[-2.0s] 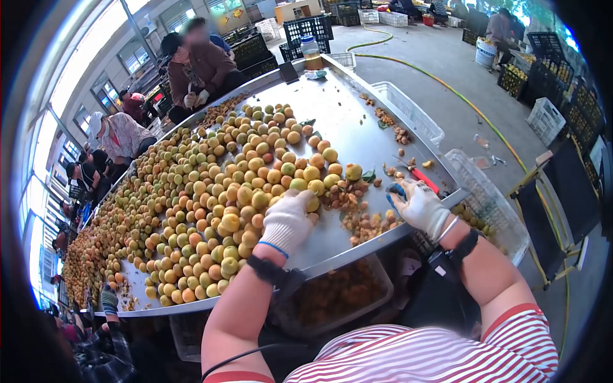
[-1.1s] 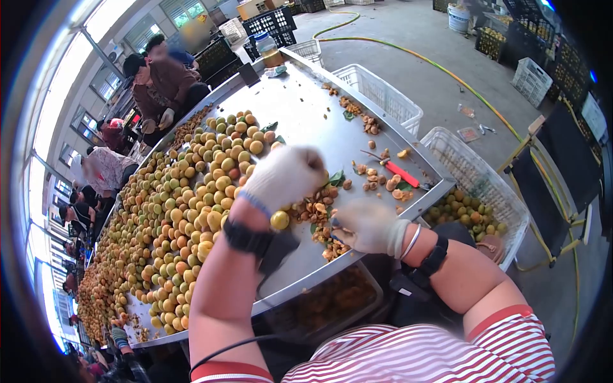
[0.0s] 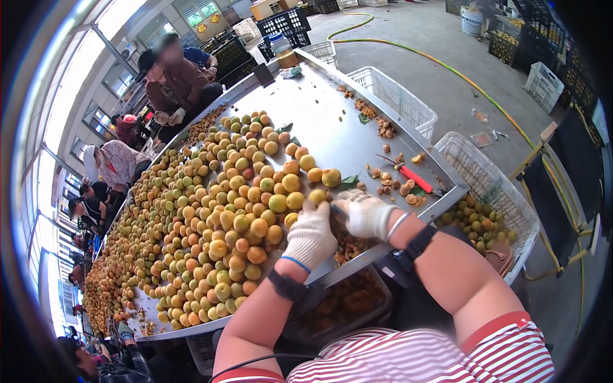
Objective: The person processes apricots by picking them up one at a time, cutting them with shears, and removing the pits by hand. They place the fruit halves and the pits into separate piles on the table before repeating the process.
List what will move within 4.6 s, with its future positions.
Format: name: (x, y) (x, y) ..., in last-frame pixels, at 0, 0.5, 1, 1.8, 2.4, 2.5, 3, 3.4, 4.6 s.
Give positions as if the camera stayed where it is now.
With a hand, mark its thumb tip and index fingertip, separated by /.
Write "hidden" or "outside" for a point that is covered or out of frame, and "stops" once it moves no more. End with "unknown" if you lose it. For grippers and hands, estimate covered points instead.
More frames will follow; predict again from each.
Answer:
red-handled cutting tool: (409, 173) (409, 173) (402, 167) (404, 169) (452, 136) (453, 136) (464, 133) (466, 131) (383, 186)
handful of apricot pits and scraps: (352, 244) (352, 244) (352, 244) (352, 244) (352, 244) (371, 234) (388, 205) (395, 210) (342, 239)
left hand: (326, 233)/(326, 208) (327, 219)/(322, 199) (337, 197)/(331, 195) (346, 177)/(344, 175) (411, 185)/(414, 179) (409, 202)/(413, 197) (400, 143)/(396, 137) (433, 186)/(435, 180) (316, 246)/(309, 226)
right hand: (346, 217)/(336, 207) (363, 204)/(361, 193) (401, 178)/(404, 163) (414, 178)/(416, 170) (444, 142)/(446, 138) (446, 139)/(447, 133) (454, 134)/(452, 129) (457, 132)/(458, 125) (388, 188)/(396, 181)

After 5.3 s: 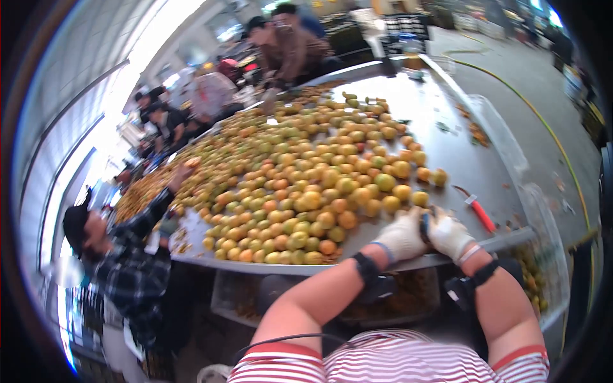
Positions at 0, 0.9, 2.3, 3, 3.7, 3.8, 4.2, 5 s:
handful of apricot pits and scraps: (424, 227) (412, 204) hidden hidden hidden hidden hidden hidden
handful of apricot pits and scraps: hidden hidden (384, 237) (425, 227) (428, 243) (428, 244) (423, 245) (423, 243)
left hand: (436, 244)/(422, 214) (413, 231)/(401, 192) (216, 267)/(215, 256) (394, 215)/(395, 203) (368, 223)/(367, 215) (367, 226)/(363, 218) (388, 207)/(385, 198) (404, 238)/(400, 225)
right hand: (427, 226)/(431, 212) (416, 176)/(410, 177) (286, 279)/(285, 271) (431, 214)/(431, 201) (450, 225)/(448, 216) (450, 226)/(449, 217) (447, 232)/(448, 222) (452, 234)/(450, 225)

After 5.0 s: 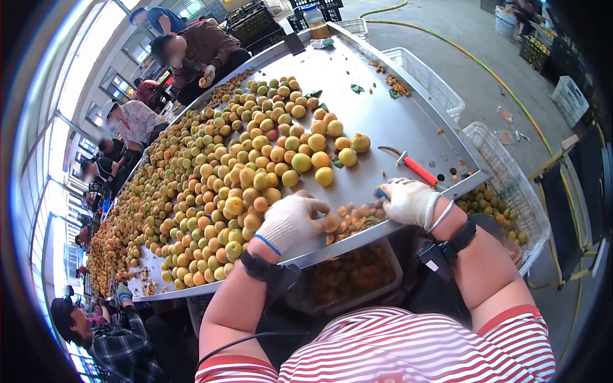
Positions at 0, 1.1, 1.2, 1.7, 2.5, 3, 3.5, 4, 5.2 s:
red-handled cutting tool: (412, 165) (412, 165) (412, 165) (412, 165) (412, 165) (412, 165) (408, 157) (406, 157) (378, 161)
handful of apricot pits and scraps: (356, 219) (359, 218) (357, 216) (347, 205) (159, 280) hidden hidden hidden hidden
left hand: (330, 222)/(324, 208) (341, 235)/(335, 207) (346, 233)/(342, 204) (358, 222)/(351, 201) (168, 298)/(150, 274) (189, 326)/(185, 317) (277, 267)/(283, 251) (366, 225)/(360, 227) (210, 313)/(214, 316)
right hand: (386, 202)/(383, 192) (386, 209)/(385, 200) (380, 213)/(378, 204) (347, 213)/(349, 199) (165, 290)/(152, 263) (190, 320)/(182, 300) (400, 163)/(411, 149) (407, 163)/(411, 157) (352, 161)/(356, 165)

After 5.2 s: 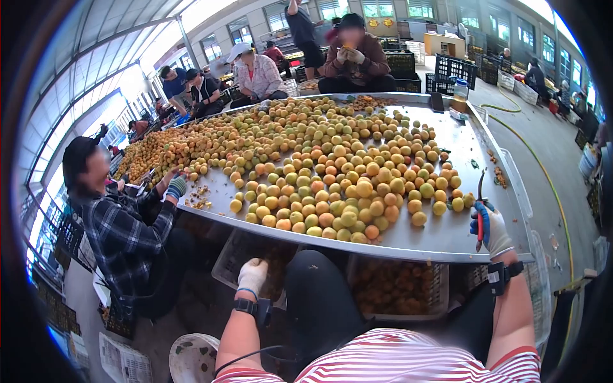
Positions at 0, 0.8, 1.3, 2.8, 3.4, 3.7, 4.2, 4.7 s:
red-handled cutting tool: (480, 215) (468, 224) (463, 233) (470, 235) (469, 236) (469, 238) (468, 242) (461, 234)
left hand: (266, 260)/(265, 266) (383, 238)/(373, 195) (419, 202)/(405, 171) (245, 178)/(241, 180) (278, 164)/(280, 174) (267, 161)/(260, 158) (286, 175)/(279, 178) (295, 189)/(296, 190)
right hand: (477, 202)/(475, 207) (466, 217)/(464, 220) (462, 217)/(458, 219) (462, 218)/(459, 219) (463, 218)/(457, 222) (460, 217)/(455, 221) stops

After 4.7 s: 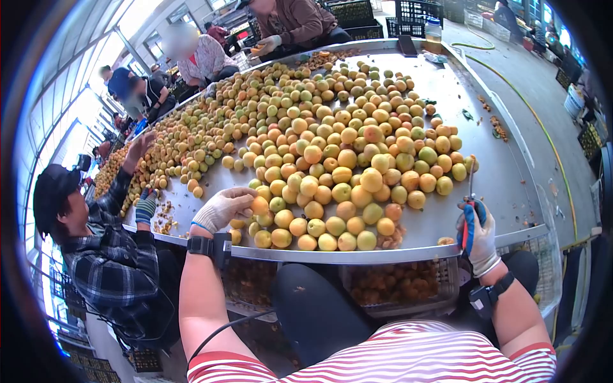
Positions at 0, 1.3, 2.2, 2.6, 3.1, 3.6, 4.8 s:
red-handled cutting tool: (468, 213) (490, 160) (484, 168) (491, 165) (481, 168) (474, 173) (454, 175)
yellow apricot: hidden hidden hidden (426, 196) (466, 221) (451, 181) (428, 191)
left hand: (251, 197)/(254, 196) (405, 214)/(395, 201) (404, 197)/(399, 188) (432, 204)/(420, 180) (460, 231)/(471, 199) (451, 195)/(455, 160) (437, 204)/(424, 171)
right hand: (468, 207)/(462, 203) (491, 154)/(479, 161) (483, 168)/(477, 170) (491, 164)/(479, 166) (479, 167)/(472, 171) (468, 174)/(463, 172) (457, 186)/(442, 184)

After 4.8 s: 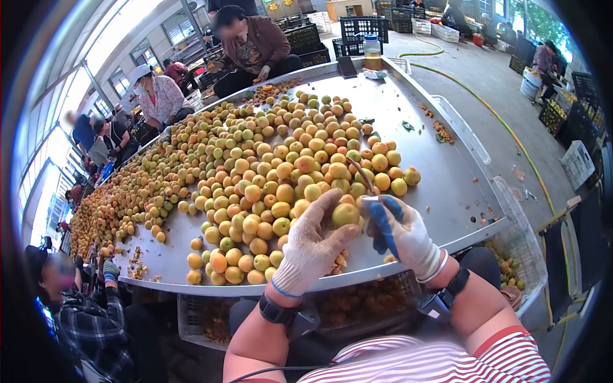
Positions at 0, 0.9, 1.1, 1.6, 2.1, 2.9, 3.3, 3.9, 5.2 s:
red-handled cutting tool: (372, 196) (370, 209) (366, 211) (363, 211) (370, 206) (360, 230) (354, 232) (359, 226) (371, 205)
yellow apricot: (346, 216) (345, 214) (343, 216) (349, 214) (328, 197) (333, 212) (334, 203) (343, 207) (348, 215)
left hand: (355, 229)/(341, 198) (356, 230)/(341, 196) (356, 231)/(342, 198) (357, 223)/(350, 197) (337, 211)/(330, 178) (338, 226)/(336, 191) (321, 206)/(342, 186) (345, 217)/(339, 188) (348, 209)/(347, 201)
right hand: (375, 207)/(362, 207) (369, 220)/(366, 219) (364, 218)/(361, 222) (367, 204)/(361, 226) (371, 215)/(367, 212) (364, 237)/(362, 231) (355, 242)/(355, 228) (359, 233)/(357, 221) (366, 214)/(363, 208)

